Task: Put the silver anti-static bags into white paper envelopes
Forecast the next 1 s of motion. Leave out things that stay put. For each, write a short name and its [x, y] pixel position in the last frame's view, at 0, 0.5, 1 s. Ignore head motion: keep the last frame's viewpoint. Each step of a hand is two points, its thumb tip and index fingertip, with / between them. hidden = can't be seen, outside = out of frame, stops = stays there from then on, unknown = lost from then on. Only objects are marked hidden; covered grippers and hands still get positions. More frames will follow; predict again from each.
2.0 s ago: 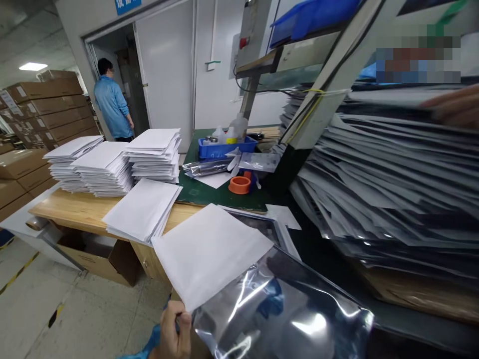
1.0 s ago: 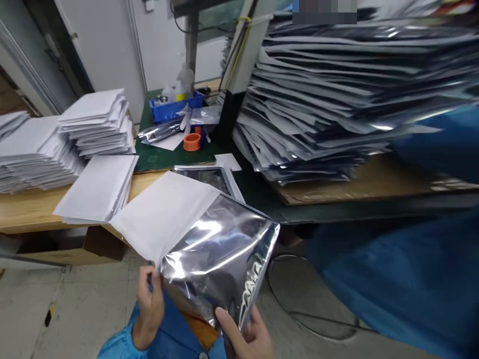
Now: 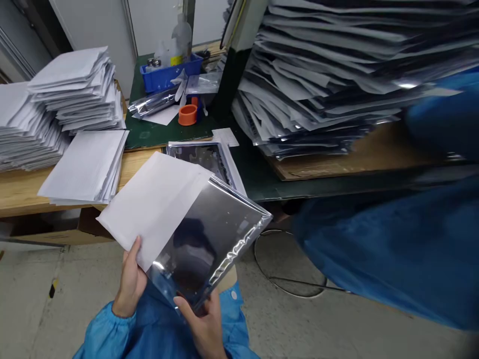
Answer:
white paper envelope: [153, 204] [146, 236] [167, 253]
silver anti-static bag: [206, 241] [159, 297] [167, 302]
left hand: [138, 236]/[140, 231] [122, 260]/[122, 255] [142, 262]/[143, 261]
right hand: [175, 294]/[191, 271] [232, 263]/[216, 257] [219, 264]/[217, 258]

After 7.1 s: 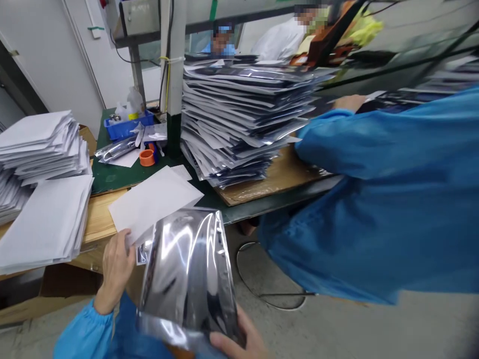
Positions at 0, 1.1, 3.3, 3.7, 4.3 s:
white paper envelope: [152, 201] [131, 244] [31, 218] [36, 224] [36, 224]
white paper envelope: hidden hidden [137, 232] [137, 232] [133, 214]
left hand: [129, 244]/[129, 234] [117, 286]/[124, 281] [22, 250]/[27, 236] [70, 273]/[37, 263] [148, 246]/[155, 241]

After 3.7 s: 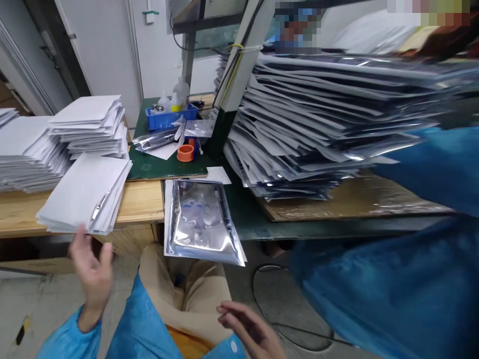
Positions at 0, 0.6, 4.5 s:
white paper envelope: [168, 217] [166, 201] [164, 272]
silver anti-static bag: [202, 219] [199, 214] [176, 351]
left hand: [109, 241]/[85, 225] [182, 234]/[189, 232] [132, 284]/[132, 280]

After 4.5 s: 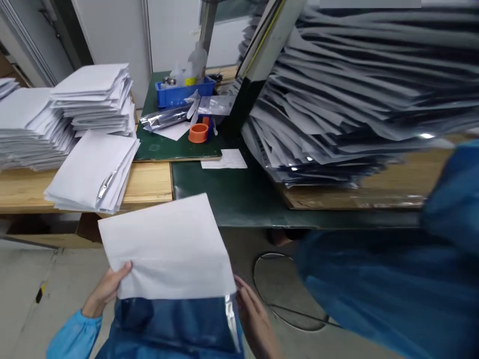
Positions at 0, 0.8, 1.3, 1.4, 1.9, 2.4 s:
white paper envelope: [168, 251] [171, 280] [169, 308] [167, 308] [160, 288] [127, 266]
silver anti-static bag: [178, 321] [170, 337] hidden hidden hidden hidden
left hand: [137, 261]/[137, 257] [145, 283]/[144, 283] [137, 311]/[136, 316] [130, 322]/[130, 319] [133, 303]/[131, 310] unknown

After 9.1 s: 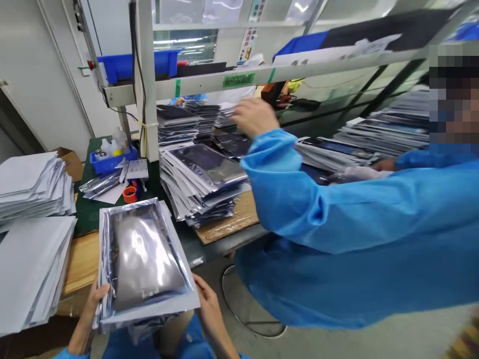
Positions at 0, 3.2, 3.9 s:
stack of silver bags and envelopes: [144, 269] [130, 296] hidden
white paper envelope: [178, 254] [128, 231] [120, 249]
silver anti-static bag: [142, 257] [195, 347] [170, 274]
left hand: [110, 279]/[111, 269] [121, 278]/[135, 248] [101, 321]/[104, 326]
right hand: [190, 281]/[184, 274] outside/[218, 350] [173, 340]/[188, 284]

